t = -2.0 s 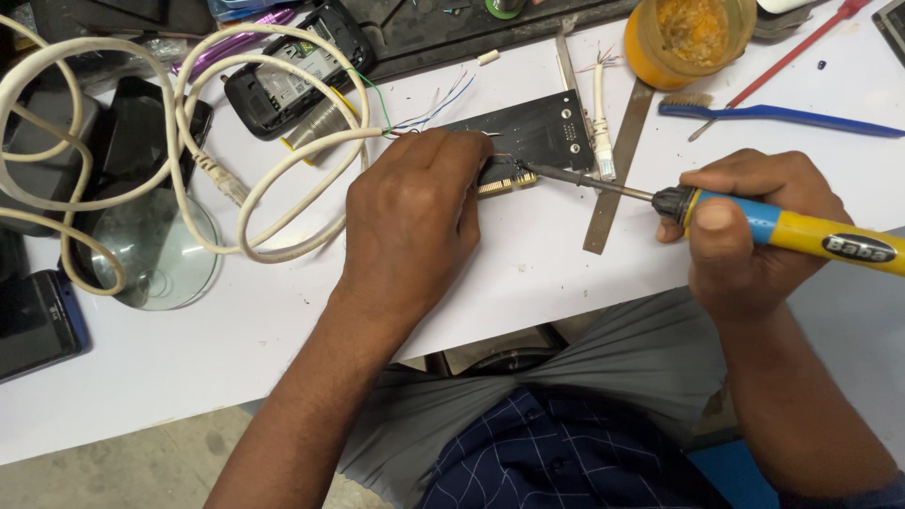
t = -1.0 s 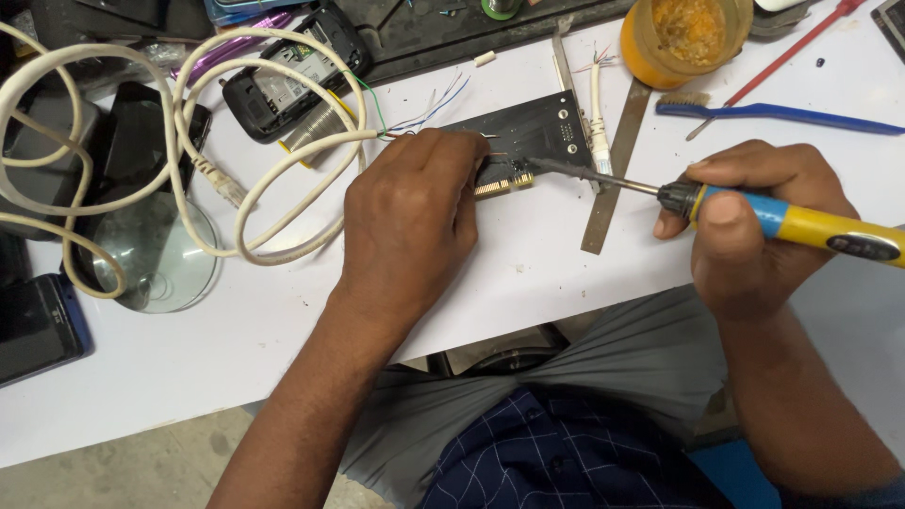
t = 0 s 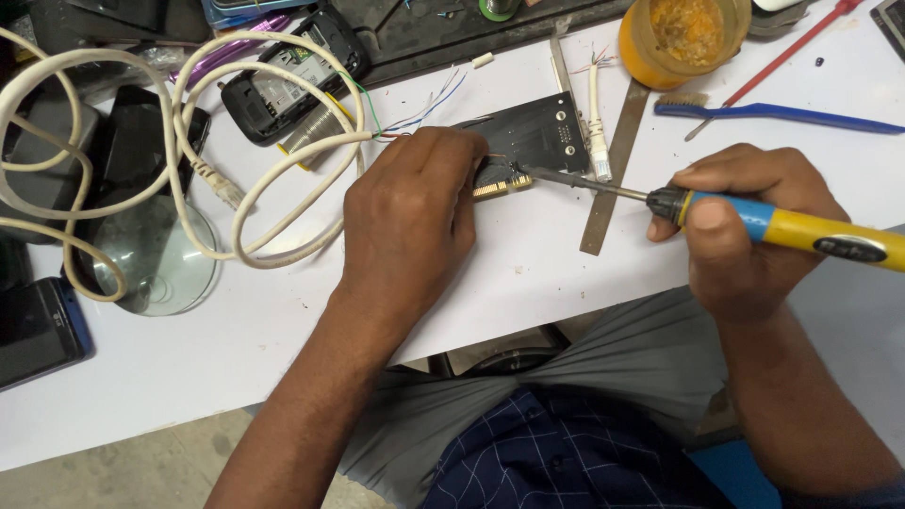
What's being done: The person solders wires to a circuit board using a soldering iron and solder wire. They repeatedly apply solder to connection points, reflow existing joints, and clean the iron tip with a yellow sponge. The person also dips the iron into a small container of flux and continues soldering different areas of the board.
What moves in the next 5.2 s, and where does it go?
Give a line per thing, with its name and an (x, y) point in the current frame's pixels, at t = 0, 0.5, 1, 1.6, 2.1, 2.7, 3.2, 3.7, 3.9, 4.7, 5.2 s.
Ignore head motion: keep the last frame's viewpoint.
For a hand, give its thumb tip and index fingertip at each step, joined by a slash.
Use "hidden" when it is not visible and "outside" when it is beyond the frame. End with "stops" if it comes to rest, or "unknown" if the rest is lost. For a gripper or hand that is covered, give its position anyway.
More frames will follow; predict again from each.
yellow and blue soldering iron: (735, 216) (750, 194) (752, 196) (741, 205) (736, 212) (729, 216) (715, 241) (698, 266) (692, 270) (698, 265) (702, 264)
left hand: (463, 169)/(476, 151) (472, 168)/(483, 146) (474, 166)/(484, 147) (476, 180)/(488, 152) (486, 175)/(487, 152) (485, 174)/(489, 151) (486, 173)/(496, 150) (502, 171)/(503, 163) (501, 173)/(494, 170) (491, 184)/(490, 184) (491, 184)/(490, 185)
right hand: (708, 204)/(706, 176) (727, 192)/(717, 169) (734, 193)/(720, 168) (718, 191)/(710, 179) (709, 198)/(711, 175) (698, 204)/(702, 182) (681, 223)/(691, 200) (662, 241)/(664, 225) (658, 244)/(660, 228) (662, 239)/(667, 220) (661, 240)/(668, 221)

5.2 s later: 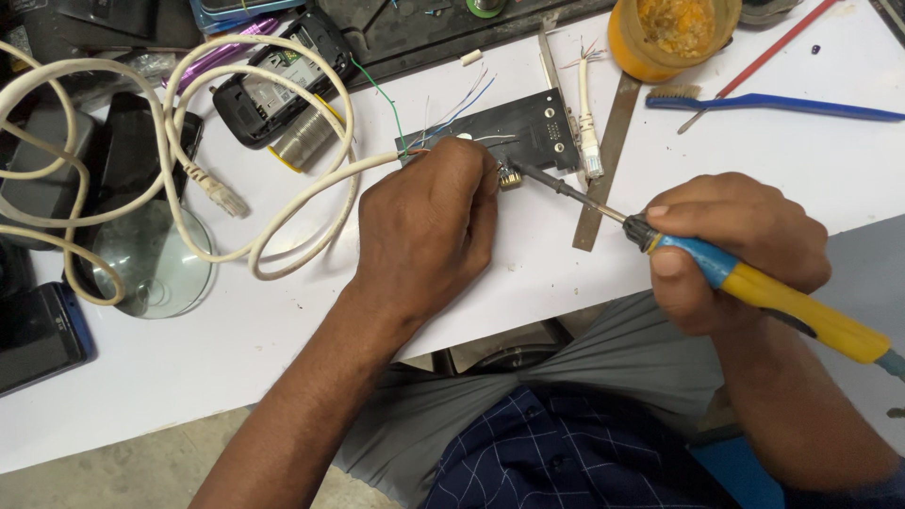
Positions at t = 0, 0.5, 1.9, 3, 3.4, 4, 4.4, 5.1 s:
yellow and blue soldering iron: (696, 257) (733, 209) (622, 170) (669, 138) (753, 2) (709, 78) (641, 129) (608, 149)
round jar of orange flux: (673, 31) (673, 31) (673, 31) (673, 31) (671, 11) (620, 69) (551, 130) (525, 146)
white network cable with stripped wires: (249, 192) (232, 187) (242, 193) (240, 191) (231, 181) (231, 182) (244, 191) (256, 190)
left hand: (484, 181)/(482, 183) (475, 157)/(478, 124) (512, 178)/(509, 162) (510, 179)/(508, 157) (459, 142)/(458, 106) (449, 145)/(452, 114) (487, 157)/(485, 131) (491, 173)/(498, 138)
right hand: (655, 234)/(662, 215) (711, 267)/(727, 158) (545, 181)/(582, 162) (583, 140)/(633, 99) (650, 73)/outside (598, 131)/(685, 45) (553, 196)/(600, 109) (556, 199)/(549, 145)

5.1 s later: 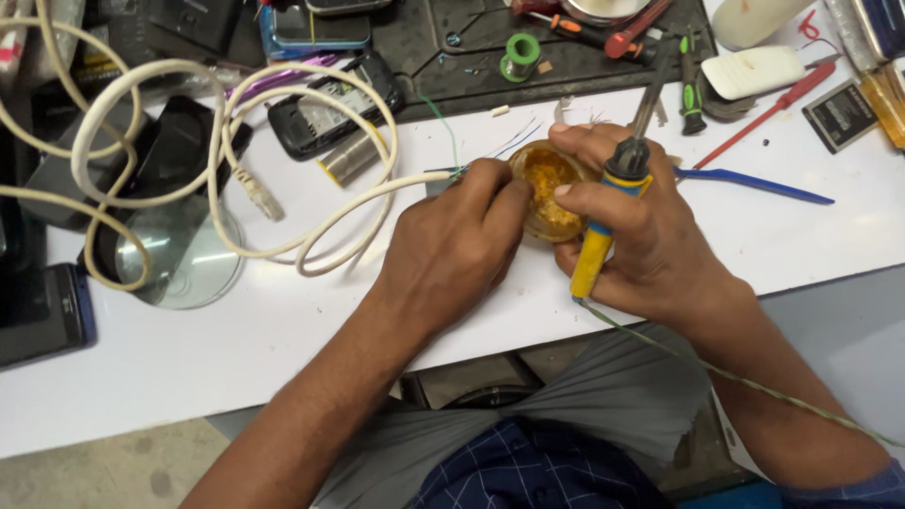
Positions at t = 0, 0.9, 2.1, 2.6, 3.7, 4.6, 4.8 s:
yellow and blue soldering iron: (611, 205) (621, 203) (767, 111) (785, 111) (723, 150) (757, 140) (774, 132)
round jar of orange flux: (552, 191) (549, 189) (684, 106) (675, 115) stops
solder wire spool with yellow ends: (351, 157) (351, 157) (351, 157) (351, 157) hidden outside (507, 90)
white network cable with stripped wires: (294, 202) (296, 201) (277, 202) (267, 193) (271, 182) stops
left hand: (506, 214)/(517, 185) (520, 217)/(512, 209) (496, 174)/(495, 156) (480, 168)/(474, 154) (287, 94)/(292, 76) (274, 32)/outside (498, 117)/(481, 44)
right hand: (558, 244)/(567, 194) (562, 236)/(573, 189) (655, 156)/(744, 89) (716, 146)/(815, 52) (692, 143)/(714, 119) (737, 136)/(736, 128) (796, 126)/(740, 141)

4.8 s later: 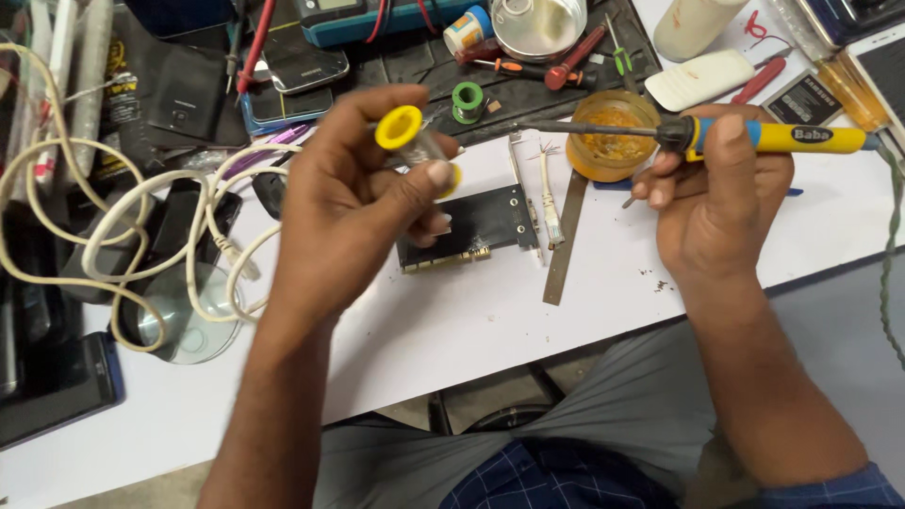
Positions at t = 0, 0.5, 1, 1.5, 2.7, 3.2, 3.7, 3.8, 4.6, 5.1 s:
yellow and blue soldering iron: (721, 136) (740, 136) (722, 144) (720, 146) (797, 340) (807, 331) (742, 306) (737, 312) (748, 324) (743, 331)
solder wire spool with yellow ends: (419, 151) (463, 187) (469, 191) (470, 192) (451, 179) (454, 183) (541, 347) (539, 348) (535, 346) (523, 362)
left hand: (435, 166)/(416, 104) (458, 184)/(456, 160) (470, 194)/(462, 162) (471, 197)/(466, 167) (443, 178)/(433, 152) (454, 186)/(446, 159) (561, 363)/(569, 314) (559, 365)/(564, 318) (550, 362)/(557, 305) (542, 383)/(540, 356)
right hand: (737, 129)/(694, 147) (761, 137)/(711, 155) (740, 143)/(691, 164) (736, 139)/(690, 164) (822, 332)/(782, 341) (820, 333)/(793, 338) (712, 308)/(732, 284) (708, 313)/(726, 292) (719, 328)/(728, 305) (724, 343)/(725, 314)

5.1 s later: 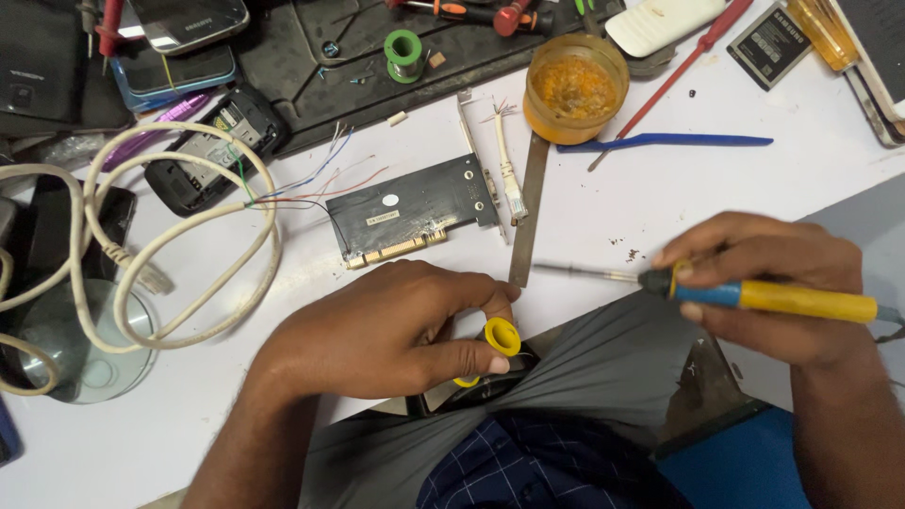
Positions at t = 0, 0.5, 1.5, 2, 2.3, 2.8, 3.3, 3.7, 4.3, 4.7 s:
yellow and blue soldering iron: (706, 290) (715, 263) (725, 249) (772, 204) (729, 169) (698, 171) (695, 178) stops
solder wire spool with yellow ends: (486, 352) (490, 348) (489, 348) (492, 348) (452, 254) (428, 201) (449, 213) stops
left hand: (508, 371)/(504, 339) (508, 367)/(504, 335) (507, 365)/(506, 331) (499, 361)/(509, 322) (447, 259)/(463, 220) (430, 205)/(428, 166) (463, 232)/(450, 190) (468, 240)/(453, 200) stops
right hand: (687, 302)/(689, 274) (693, 285)/(694, 259) (705, 267)/(708, 235) (766, 229)/(753, 194) (764, 165)/(721, 175) (718, 176)/(686, 176) (712, 180)/(677, 189) stops

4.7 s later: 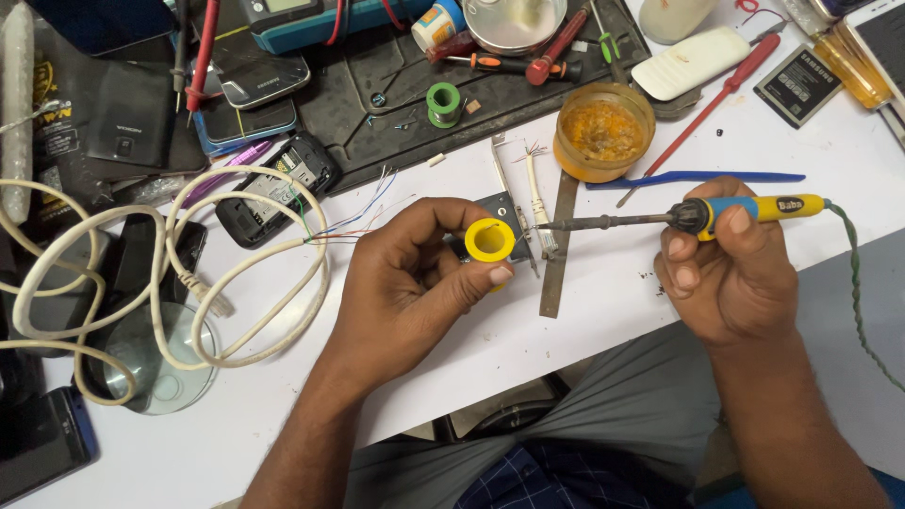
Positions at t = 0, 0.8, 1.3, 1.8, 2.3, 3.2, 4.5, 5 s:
yellow and blue soldering iron: (725, 213) (724, 215) (726, 214) (721, 206) (720, 201) (727, 198) (775, 203) (751, 233)
solder wire spool with yellow ends: (489, 253) (491, 256) (492, 254) (336, 115) (307, 110) (307, 110) hidden hidden
white network cable with stripped wires: (202, 287) (202, 287) (202, 287) (202, 287) (202, 287) (221, 293) (234, 307) (230, 310)
left hand: (504, 276)/(490, 239) (504, 279)/(492, 240) (503, 275)/(490, 236) (341, 121)/(308, 100) (368, 164)/(356, 140) (410, 249)/(420, 234) (437, 255)/(427, 258) (429, 253)/(427, 259)
right hand: (744, 216)/(707, 223) (738, 218)/(702, 224) (744, 215)/(703, 219) (736, 206)/(701, 218) (731, 200)/(698, 213) (743, 200)/(708, 216) (771, 230)/(748, 215) (742, 255)/(732, 217)

